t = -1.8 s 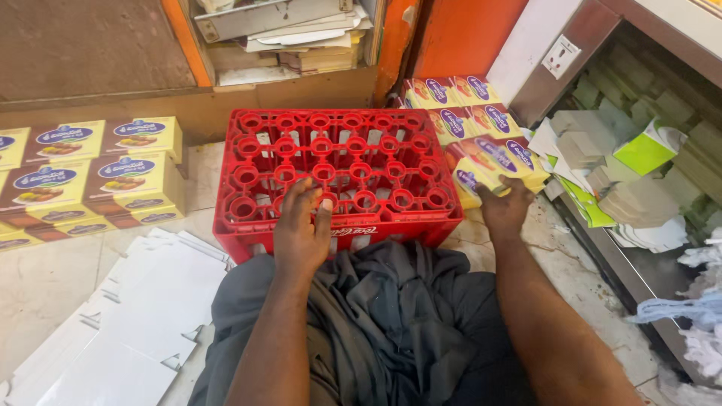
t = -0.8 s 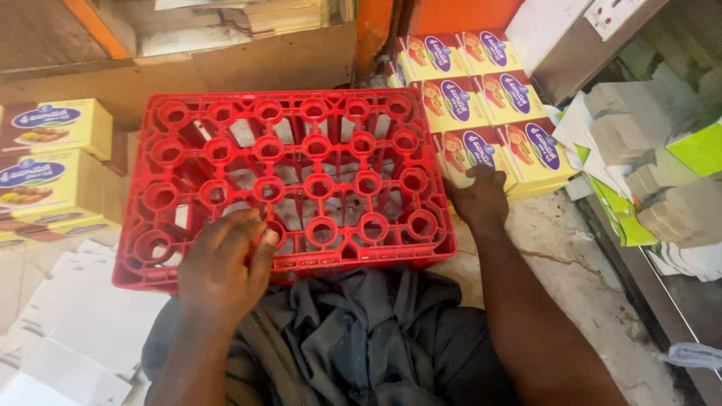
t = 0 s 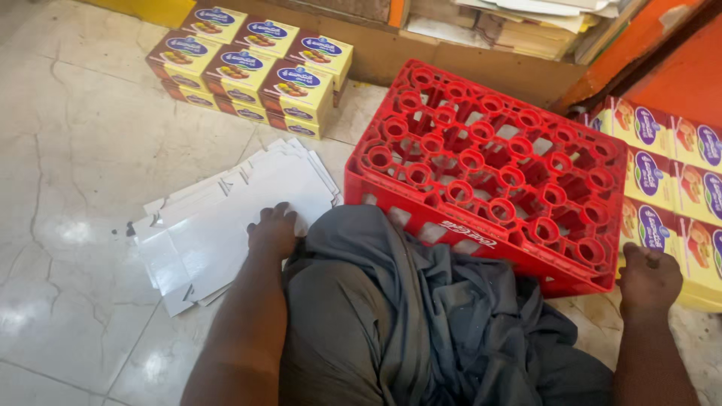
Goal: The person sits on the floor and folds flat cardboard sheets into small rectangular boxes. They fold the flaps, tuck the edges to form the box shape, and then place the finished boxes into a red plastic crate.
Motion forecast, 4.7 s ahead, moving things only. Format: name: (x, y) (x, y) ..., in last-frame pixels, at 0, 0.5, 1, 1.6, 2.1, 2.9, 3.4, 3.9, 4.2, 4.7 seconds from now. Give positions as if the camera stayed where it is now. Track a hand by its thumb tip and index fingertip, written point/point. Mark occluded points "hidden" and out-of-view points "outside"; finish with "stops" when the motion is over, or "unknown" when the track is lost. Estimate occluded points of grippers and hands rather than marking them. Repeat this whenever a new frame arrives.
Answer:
white die-cut cardboard box blank: (231, 226) (234, 223) (548, 117) (513, 173) (522, 169) (522, 150) (521, 149) (523, 149) (519, 146) (488, 157)
left hand: (298, 236)/(293, 218) (277, 200)/(275, 201) (485, 203)/(494, 196) (471, 255)/(483, 233) (496, 241)/(479, 235) (494, 219)/(500, 176) (482, 216)/(489, 184) (482, 215)/(481, 191) (483, 227)/(484, 194) (469, 224)/(479, 214)
right hand: (629, 246)/(626, 253) (634, 249)/(635, 250) (666, 256)/(706, 246) (534, 282)/(545, 237) (537, 262)/(547, 254) (483, 261)/(519, 217) (486, 262)/(537, 219) (481, 259)/(514, 218) (493, 259)/(534, 220) (515, 251)/(530, 249)

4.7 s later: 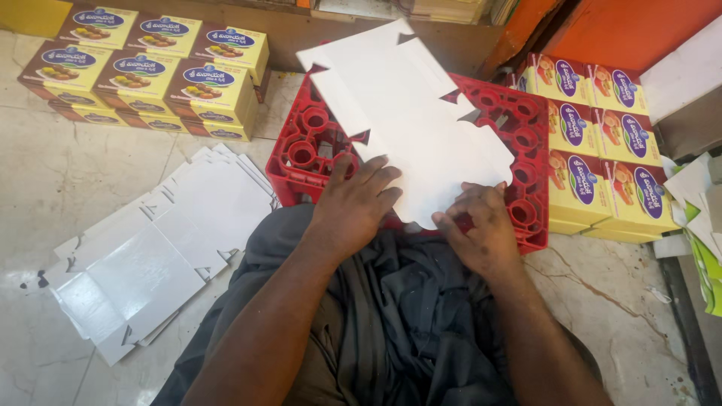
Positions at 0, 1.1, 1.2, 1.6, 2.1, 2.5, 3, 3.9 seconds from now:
white die-cut cardboard box blank: (406, 122) (350, 130) (351, 128) (353, 129) (352, 128) (358, 134) stops
left hand: (385, 204)/(393, 191) (409, 176)/(408, 171) (409, 178)/(407, 169) (390, 200)/(391, 160) (378, 203)/(388, 155) (367, 202)/(380, 169) (380, 196)/(377, 191) (383, 179)/(375, 151)
right hand: (438, 219)/(451, 215) (389, 237)/(414, 185) (387, 241)/(417, 184) (400, 233)/(419, 185) (378, 237)/(400, 169) (417, 227)/(449, 174) (385, 238)/(414, 177) (387, 223)/(412, 175)

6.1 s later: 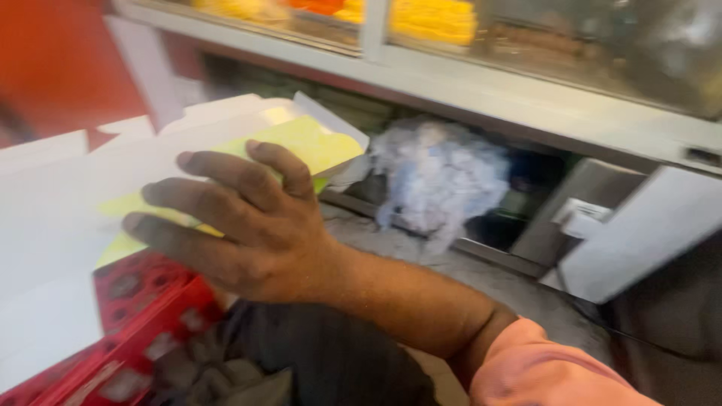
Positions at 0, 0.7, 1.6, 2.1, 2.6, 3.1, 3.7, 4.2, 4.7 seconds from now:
white die-cut cardboard box blank: (113, 203) (21, 396) (14, 400) (28, 381) (51, 364) (49, 365) (58, 365) (54, 361) (43, 363)
left hand: (73, 337)/(75, 312) outside outside outside outside/(13, 404) outside outside outside outside
right hand: (162, 241)/(138, 219) (96, 396)/(88, 387) (106, 386)/(106, 377) (102, 398)/(78, 372) outside outside outside outside outside/(77, 400)

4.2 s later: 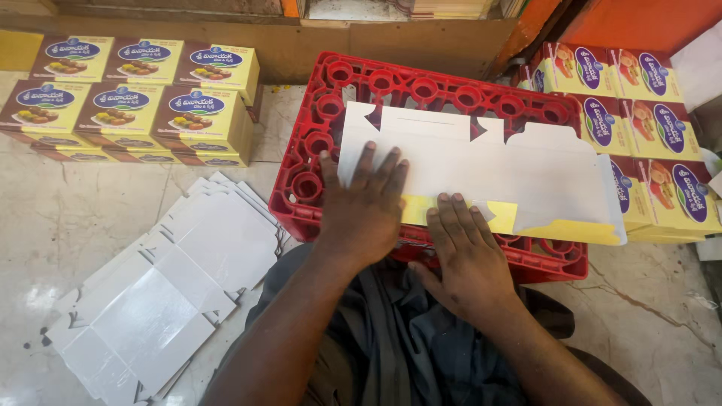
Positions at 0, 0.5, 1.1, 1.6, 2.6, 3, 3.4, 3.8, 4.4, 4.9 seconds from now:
white die-cut cardboard box blank: (476, 173) (476, 169) (491, 168) (492, 169) (474, 209) (487, 199) (486, 202) (509, 203) stops
left hand: (402, 204)/(399, 162) (401, 236)/(394, 204) (390, 215)/(389, 194) (382, 226)/(374, 225) (413, 251)/(394, 213) (450, 275)/(450, 258) (380, 238)/(389, 223) (413, 246)/(411, 244) (424, 222)/(430, 191) (418, 213)/(414, 178)
right hand: (413, 265)/(435, 210) (421, 257)/(449, 212) (432, 255)/(460, 210) (435, 256)/(462, 212) (498, 237)/(520, 200) (460, 291)/(485, 222) (479, 247)/(499, 228) (454, 256)/(456, 233) (431, 275)/(453, 215) (424, 280)/(444, 216)

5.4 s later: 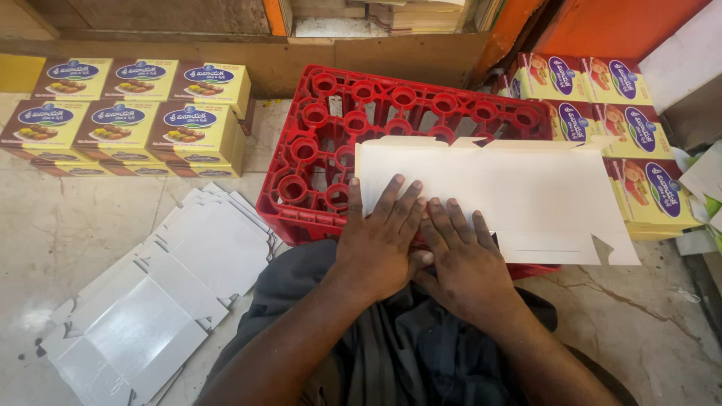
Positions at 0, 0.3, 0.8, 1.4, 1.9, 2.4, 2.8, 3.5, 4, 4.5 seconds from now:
white die-cut cardboard box blank: (487, 198) (484, 202) (491, 197) (490, 200) (490, 203) (500, 202) (505, 199) (499, 207) (496, 211) (502, 208)
red plastic bottle crate: (411, 166) (411, 166) (411, 166) (411, 166) (411, 166) (411, 166) (398, 156) (397, 166) (394, 164) (400, 161)
left hand: (432, 255)/(420, 197) (421, 259)/(406, 198) (441, 271)/(417, 202) (424, 263)/(412, 202) (421, 270)/(409, 210) (440, 134)/(436, 127) (457, 112)/(463, 108) (458, 108)/(464, 100) (459, 120)/(470, 105) (467, 109)/(468, 93)
right hand: (413, 276)/(427, 214) (411, 274)/(429, 215) (421, 280)/(432, 213) (417, 269)/(433, 214) (425, 272)/(430, 212) (418, 279)/(427, 218) (425, 286)/(431, 224) (422, 283)/(431, 219) stops

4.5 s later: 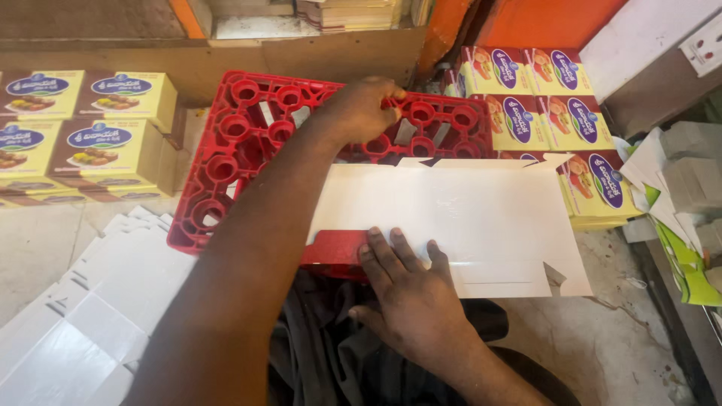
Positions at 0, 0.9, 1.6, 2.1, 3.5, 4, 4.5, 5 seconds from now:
white die-cut cardboard box blank: (440, 223) (419, 226) (418, 225) (399, 220) (391, 215) (384, 218) (375, 217) (350, 221)
red plastic bottle crate: (338, 171) (327, 195) stops
left hand: (400, 113)/(401, 94) (345, 295)/(311, 228) (344, 289)/(329, 241) (348, 288)/(329, 253) (352, 288)/(332, 234) (382, 312)/(353, 238) (362, 289)/(342, 247) (353, 285)/(336, 251)
right hand: (356, 313)/(364, 243) (359, 303)/(364, 236) (368, 298)/(373, 230) (417, 288)/(404, 251) (381, 292)/(392, 233) (377, 300)/(378, 236) (373, 302)/(383, 236) (417, 294)/(409, 252)

